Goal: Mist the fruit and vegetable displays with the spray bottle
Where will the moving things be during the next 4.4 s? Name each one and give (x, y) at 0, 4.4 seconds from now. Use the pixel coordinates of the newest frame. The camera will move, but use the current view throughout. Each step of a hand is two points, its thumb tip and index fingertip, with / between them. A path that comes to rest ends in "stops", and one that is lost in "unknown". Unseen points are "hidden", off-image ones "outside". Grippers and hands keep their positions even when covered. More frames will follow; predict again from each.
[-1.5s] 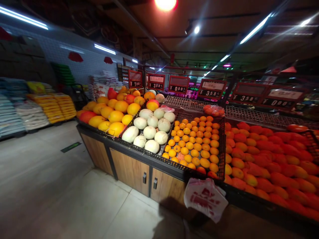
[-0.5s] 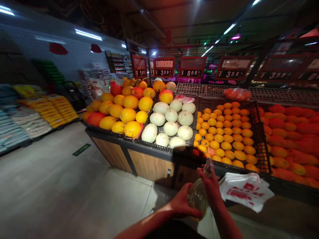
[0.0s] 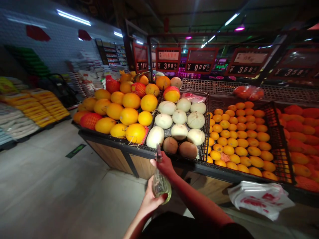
clear spray bottle: (161, 181) (187, 113)
left hand: (167, 196)/(158, 176) (187, 117)/(185, 111)
right hand: (151, 161)/(156, 158) (184, 99)/(187, 101)

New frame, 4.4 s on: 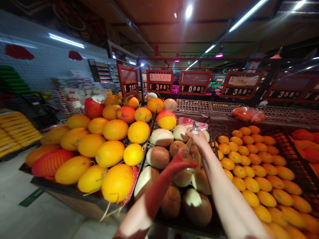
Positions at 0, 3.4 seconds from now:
clear spray bottle: (191, 153) outside
left hand: (195, 164)/(188, 150) outside
right hand: (185, 131)/(188, 132) (50, 223)/(74, 210)

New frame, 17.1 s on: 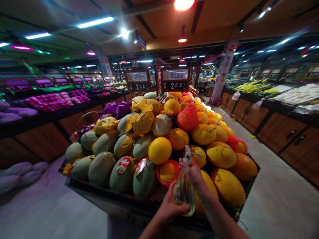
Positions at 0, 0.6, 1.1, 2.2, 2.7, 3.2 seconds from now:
clear spray bottle: (184, 188) (135, 170) (175, 147) (118, 132) (136, 147) (200, 214)
left hand: (190, 210)/(183, 182) (137, 178)/(135, 167) (174, 160)/(175, 148) (116, 138)/(120, 134) (134, 159)/(138, 147) unknown
right hand: (180, 158)/(182, 162) (126, 148)/(132, 150) unknown

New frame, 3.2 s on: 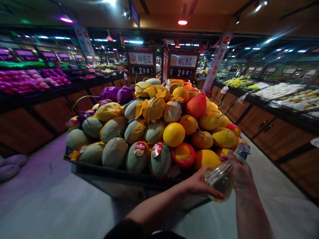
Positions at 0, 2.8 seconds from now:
clear spray bottle: (223, 177) (88, 188)
right hand: (225, 150)/(223, 156) (89, 163)/(98, 167)

